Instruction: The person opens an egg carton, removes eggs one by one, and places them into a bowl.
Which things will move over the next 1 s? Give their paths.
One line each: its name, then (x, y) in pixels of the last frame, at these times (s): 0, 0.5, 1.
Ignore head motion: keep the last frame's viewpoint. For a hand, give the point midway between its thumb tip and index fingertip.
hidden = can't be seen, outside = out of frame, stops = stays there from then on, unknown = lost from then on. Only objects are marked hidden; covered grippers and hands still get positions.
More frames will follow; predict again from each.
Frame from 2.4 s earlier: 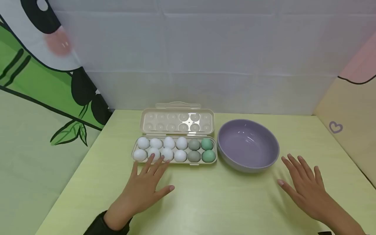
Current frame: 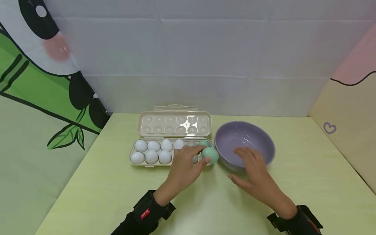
green egg: (210, 155) (213, 167) (233, 151)
left hand: (204, 153) (207, 163) (201, 160)
right hand: (225, 163) (206, 169) (226, 152)

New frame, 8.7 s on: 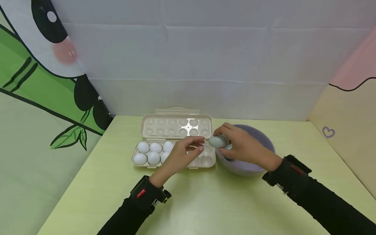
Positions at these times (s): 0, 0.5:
gray egg: (219, 141) (236, 127)
left hand: (198, 144) (190, 137)
right hand: (212, 143) (230, 128)

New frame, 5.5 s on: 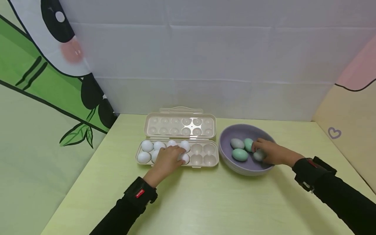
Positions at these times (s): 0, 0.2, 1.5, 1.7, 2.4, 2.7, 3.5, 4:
white egg: (184, 159) (185, 158) (188, 149) (197, 144) (218, 140) (219, 139) (233, 116) (231, 124)
left hand: (180, 157) (181, 156) (186, 146) (191, 143) (209, 139) (211, 137) (190, 134) (189, 137)
right hand: (253, 156) (253, 157) (242, 145) (229, 142) (210, 143) (210, 141) (226, 119) (224, 126)

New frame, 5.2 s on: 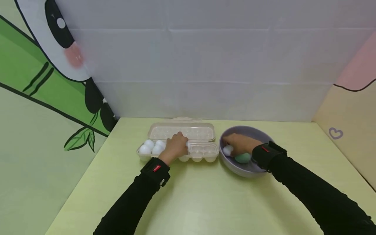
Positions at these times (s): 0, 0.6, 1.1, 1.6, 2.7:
white egg: (228, 150) (237, 158) stops
white egg: (187, 145) (189, 142) (205, 136) (213, 140) (233, 136)
left hand: (183, 146) (185, 142) (198, 135) (205, 139) (190, 139)
right hand: (222, 151) (225, 144) (214, 138) (208, 141) (228, 136)

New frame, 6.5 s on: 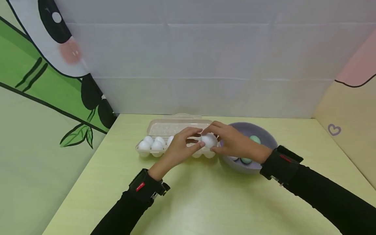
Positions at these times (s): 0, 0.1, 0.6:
white egg: (208, 142) (211, 140) (245, 131)
left hand: (198, 137) (192, 137) (164, 139)
right hand: (202, 142) (204, 141) (236, 133)

